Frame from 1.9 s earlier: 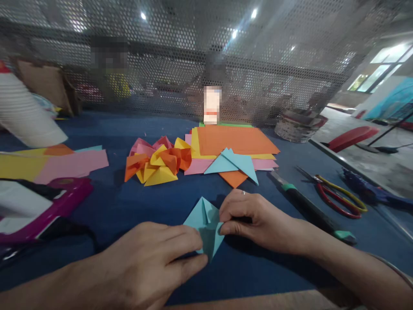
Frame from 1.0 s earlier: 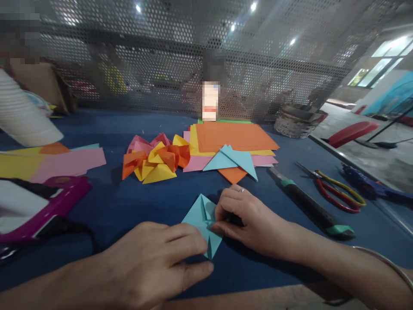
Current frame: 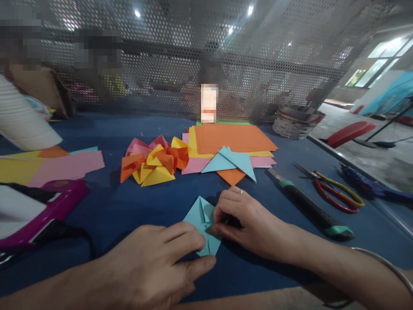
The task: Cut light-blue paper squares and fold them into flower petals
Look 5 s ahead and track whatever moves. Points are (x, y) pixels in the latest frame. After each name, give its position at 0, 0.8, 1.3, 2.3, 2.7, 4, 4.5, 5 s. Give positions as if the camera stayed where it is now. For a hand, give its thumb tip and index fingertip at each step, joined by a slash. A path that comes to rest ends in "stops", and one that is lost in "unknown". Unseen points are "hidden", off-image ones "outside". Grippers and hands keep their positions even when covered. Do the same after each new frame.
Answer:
left hand: (188, 278)/(217, 265) (191, 271)/(216, 267) (191, 274)/(220, 267) (193, 271)/(218, 265) (189, 265)/(216, 264) (190, 270)/(217, 266) (193, 268)/(216, 267) (200, 255)/(215, 204)
right hand: (213, 228)/(220, 228) (210, 227)/(218, 226) (213, 227)/(220, 227) (219, 239)/(212, 208) (231, 218)/(214, 196) (222, 236)/(214, 192) (225, 219)/(214, 212) (226, 215)/(218, 220)

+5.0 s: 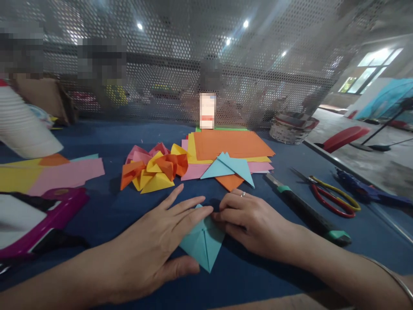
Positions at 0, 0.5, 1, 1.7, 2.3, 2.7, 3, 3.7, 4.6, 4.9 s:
left hand: (198, 263)/(213, 211) (195, 282)/(209, 210) (195, 274)/(204, 208) (184, 268)/(195, 247) (178, 271)/(193, 259) (185, 254)/(184, 266) (197, 248)/(187, 251) (185, 235)/(189, 248) (196, 245)/(193, 259) (207, 255)/(206, 276)
right hand: (224, 221)/(216, 227) (221, 227)/(228, 233) (225, 220)/(237, 236) (216, 225)/(187, 223) (221, 215)/(197, 205) (205, 263)/(208, 257) (208, 267)/(207, 257) (211, 271)/(208, 257) (216, 246)/(202, 241) (218, 245)/(217, 250)

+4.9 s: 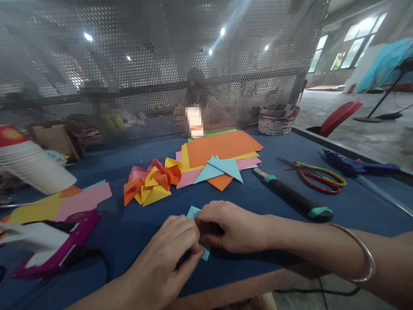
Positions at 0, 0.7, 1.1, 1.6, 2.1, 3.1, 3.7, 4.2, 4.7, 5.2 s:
light-blue folded paper square: (199, 232) (197, 234) (193, 233) (195, 230) (194, 233) (196, 232) (178, 186) (185, 196) (187, 194) (189, 188)
left hand: (196, 245)/(195, 261) (189, 240)/(186, 254) (173, 230)/(168, 247) (196, 247)/(193, 266) (173, 229)/(171, 244) (192, 220)/(186, 217) (177, 188)/(179, 192) (173, 180)/(176, 196) (175, 184)/(175, 195) (182, 195)/(182, 200)
right hand: (208, 237)/(205, 240) (206, 237)/(196, 237) (206, 239)/(193, 234) (207, 236)/(196, 236) (208, 238)/(192, 236) (207, 208)/(198, 202) (176, 188)/(184, 193) (186, 195)/(188, 198) (182, 205)/(188, 200) (185, 190)/(191, 195)

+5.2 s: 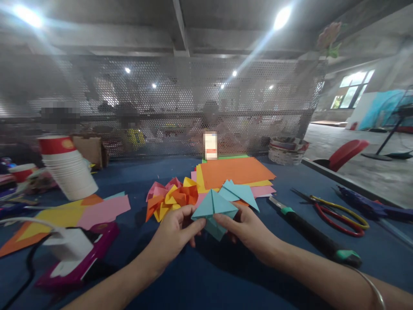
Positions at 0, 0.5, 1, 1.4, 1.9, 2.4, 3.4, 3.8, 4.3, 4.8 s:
light-blue folded paper square: (214, 213) (212, 218) (209, 215) (207, 229) (202, 225) (200, 228) (212, 207) (213, 210) (211, 212) (212, 215)
left hand: (208, 219)/(206, 224) (204, 212)/(203, 219) (204, 213)/(203, 209) (200, 213)/(204, 207) (200, 204)/(195, 217) (200, 207)/(197, 214) (205, 212)/(205, 216) (204, 216)/(202, 215) (208, 221)/(209, 214) (201, 217)/(200, 199)
right hand: (213, 214)/(214, 219) (210, 221)/(215, 228) (213, 218)/(215, 224) (211, 232)/(207, 234) (211, 225)/(211, 228) (211, 229)/(220, 237) (216, 212)/(214, 212) (216, 214)/(216, 218) (214, 219)/(220, 226) (213, 217)/(218, 226)

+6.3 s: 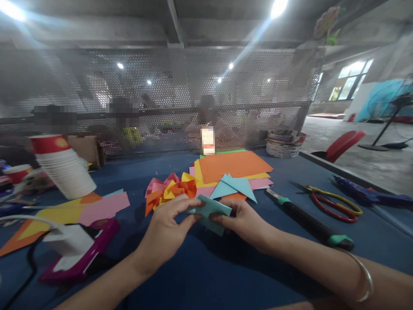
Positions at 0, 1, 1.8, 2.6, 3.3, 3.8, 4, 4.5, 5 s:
left hand: (198, 212)/(204, 205) (197, 210)/(204, 192) (196, 208)/(205, 204) (200, 211)/(206, 210) (200, 209)/(205, 211) (201, 212)/(206, 213) (201, 212)/(206, 215) (201, 216)/(204, 206) (199, 209)/(197, 188)
right hand: (209, 217)/(213, 221) (210, 216)/(211, 219) (210, 214)/(211, 215) (208, 214)/(213, 221) (208, 217)/(214, 219) (210, 215)/(220, 223) (212, 215)/(221, 224) (212, 216)/(218, 221) (212, 215)/(215, 218)

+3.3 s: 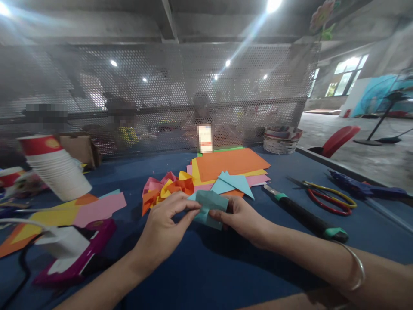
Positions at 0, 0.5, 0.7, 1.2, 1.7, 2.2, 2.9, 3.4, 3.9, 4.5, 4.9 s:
light-blue folded paper square: (210, 209) (210, 208) (210, 208) (208, 209) (207, 208) (207, 207) (198, 211) (206, 219) (193, 221) (198, 247) (206, 248)
left hand: (197, 207)/(202, 209) (198, 209)/(203, 211) (198, 210)/(203, 212) (199, 214)/(201, 204) (196, 206)/(193, 186) (196, 207)/(197, 191) (198, 205)/(198, 201) (181, 181)/(197, 185) (200, 207)/(202, 207) (197, 216)/(197, 205) (181, 277)/(201, 256)
right hand: (205, 215)/(212, 216) (207, 212)/(217, 220) (209, 212)/(219, 221) (209, 213)/(215, 218) (209, 213)/(212, 215) (209, 210)/(212, 213) (205, 216)/(206, 217) (212, 206)/(217, 213) (217, 214)/(203, 212) (212, 241)/(216, 241) (232, 244)/(217, 246)

